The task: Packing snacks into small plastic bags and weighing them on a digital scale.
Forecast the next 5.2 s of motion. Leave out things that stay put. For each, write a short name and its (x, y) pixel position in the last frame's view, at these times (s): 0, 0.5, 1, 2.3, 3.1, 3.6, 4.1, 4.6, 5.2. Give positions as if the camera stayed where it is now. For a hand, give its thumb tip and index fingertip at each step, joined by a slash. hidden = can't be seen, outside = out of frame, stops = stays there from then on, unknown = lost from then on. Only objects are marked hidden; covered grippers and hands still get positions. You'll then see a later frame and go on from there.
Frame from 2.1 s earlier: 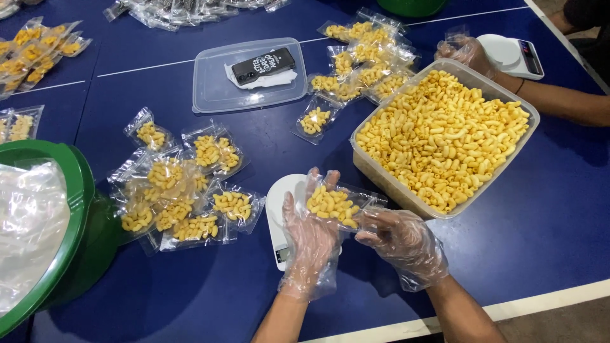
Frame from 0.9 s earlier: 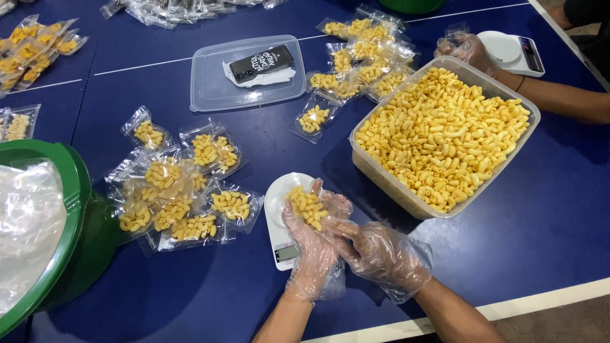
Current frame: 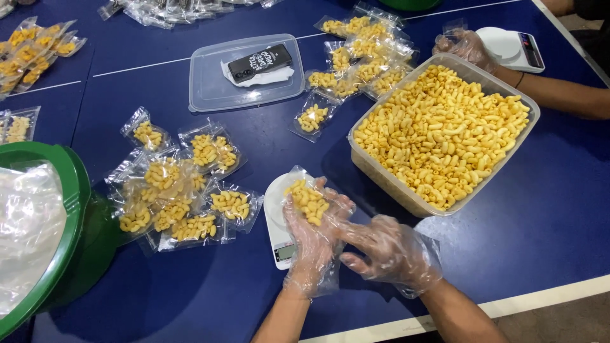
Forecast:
right hand: (341, 256)/(334, 227) (399, 199)/(403, 184) (389, 182)/(402, 192) (404, 192)/(404, 187) (417, 190)/(408, 181) (411, 191)/(406, 190) (393, 188)/(404, 193) (409, 182)/(411, 187) (416, 195)/(412, 194)

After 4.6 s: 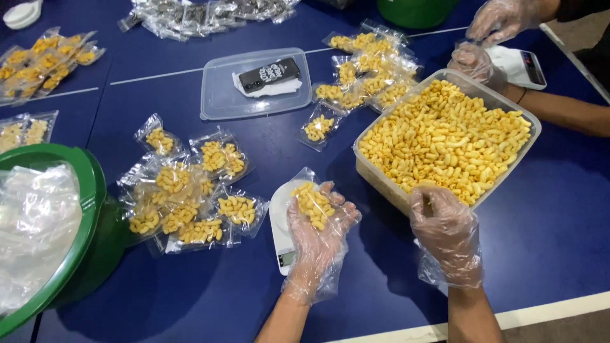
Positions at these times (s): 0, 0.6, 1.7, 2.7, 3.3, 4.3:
small clear zip bag of yellow snacks: (313, 204) (311, 204) (310, 203) (284, 154) (286, 158) (300, 160)
left hand: (296, 196)/(329, 184) (295, 196)/(327, 183) (296, 193)/(326, 184) (255, 148)/(290, 126) (270, 148)/(296, 128) (295, 151)/(309, 129)
right hand: (414, 191)/(416, 197) (421, 205)/(417, 204) (421, 201)/(421, 198) (423, 209)/(416, 203) (408, 177)/(400, 171) (375, 177)/(386, 166)

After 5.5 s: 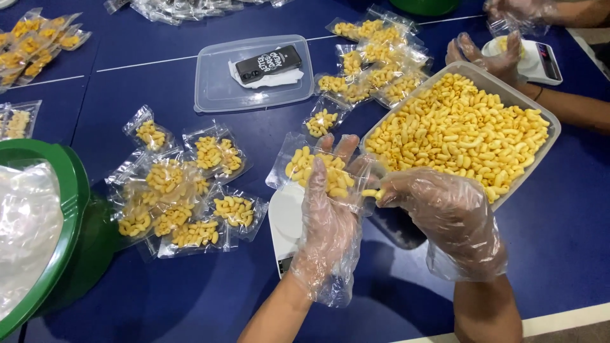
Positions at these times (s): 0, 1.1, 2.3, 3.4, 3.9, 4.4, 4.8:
small clear zip bag of yellow snacks: (319, 171) (329, 159) (421, 158) (414, 159) (410, 156) (419, 158) (435, 137)
small handful of yellow snack pieces: (374, 193) (417, 203) hidden hidden hidden hidden hidden
left hand: (317, 160)/(329, 140) (320, 158)/(337, 125) (441, 200)/(398, 120) (407, 171)/(404, 146) (412, 169)/(413, 131) (424, 165)/(425, 123) (456, 159)/(433, 94)
right hand: (398, 195)/(387, 187) (385, 195)/(388, 182) (473, 167)/(482, 152) (577, 156)/(573, 165) (564, 154)/(563, 161) (562, 158)/(558, 161) (560, 156)/(557, 157)

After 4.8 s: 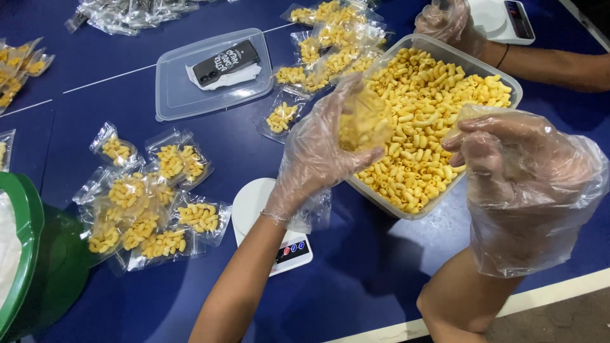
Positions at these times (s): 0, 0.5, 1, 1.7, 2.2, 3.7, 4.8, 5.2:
small clear zip bag of yellow snacks: (362, 122) (355, 136) (366, 158) (346, 160) (346, 186) (193, 219) (219, 220) (237, 211)
small handful of yellow snack pieces: hidden hidden (430, 163) (399, 167) (393, 177) hidden hidden hidden
left hand: (385, 143)/(356, 77) (383, 152)/(339, 84) (340, 163)/(334, 132) (317, 160)/(328, 149) (326, 168)/(336, 157) (164, 212)/(169, 203) (195, 206)/(190, 201) (215, 205)/(206, 205)
right hand: (473, 130)/(478, 130) (398, 155)/(402, 139) (418, 155)/(395, 144) (369, 159)/(384, 141) (389, 190)/(376, 154) (292, 253)/(294, 197) (293, 252)/(306, 190) (294, 244)/(311, 187)

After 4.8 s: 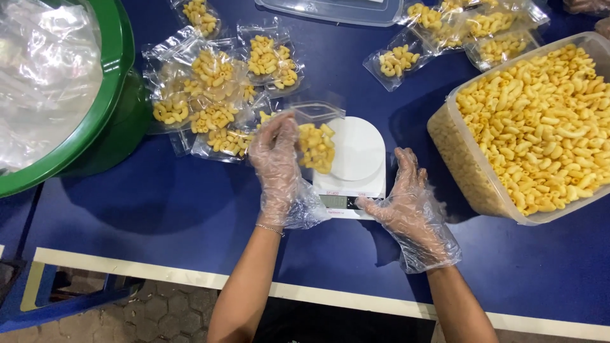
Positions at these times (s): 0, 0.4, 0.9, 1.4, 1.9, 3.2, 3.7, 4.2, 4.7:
small clear zip bag of yellow snacks: (315, 144) (327, 143) (345, 153) (351, 156) (354, 157) (354, 151) (354, 151) (354, 151) (361, 152)
left hand: (295, 118)/(290, 110) (304, 126)/(294, 122) (332, 132)/(320, 131) (339, 129)/(325, 131) (342, 126)/(328, 126) (296, 112)/(291, 119) (298, 112)/(295, 124) (327, 132)/(310, 130) (342, 140)/(332, 139)
right hand: (357, 204)/(396, 150) (369, 198)/(408, 149) (408, 173)/(415, 161) (378, 196)/(382, 197) (367, 196)/(370, 195) (400, 186)/(401, 179) (400, 186)/(399, 181) (373, 195)/(378, 188) (376, 196)/(376, 193)

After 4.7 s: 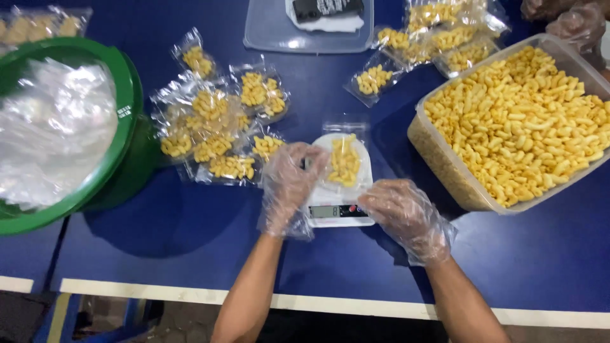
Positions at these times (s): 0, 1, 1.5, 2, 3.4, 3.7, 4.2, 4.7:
small clear zip bag of yellow snacks: (343, 159) (363, 214) (356, 209) (357, 209) (365, 209) stops
left hand: (324, 150)/(316, 151) (361, 196)/(355, 191) (349, 191)/(352, 184) (348, 194)/(363, 190) (359, 198)/(365, 191) (363, 202)/(363, 197) (360, 194)/(354, 191) (357, 198)/(363, 193)
right hand: (359, 198)/(360, 195) (378, 207)/(387, 193) (382, 198)/(384, 194) (375, 200)/(380, 193) (378, 203)/(387, 198) (380, 202)/(386, 201) (380, 202)/(391, 203) (387, 205)/(391, 195)

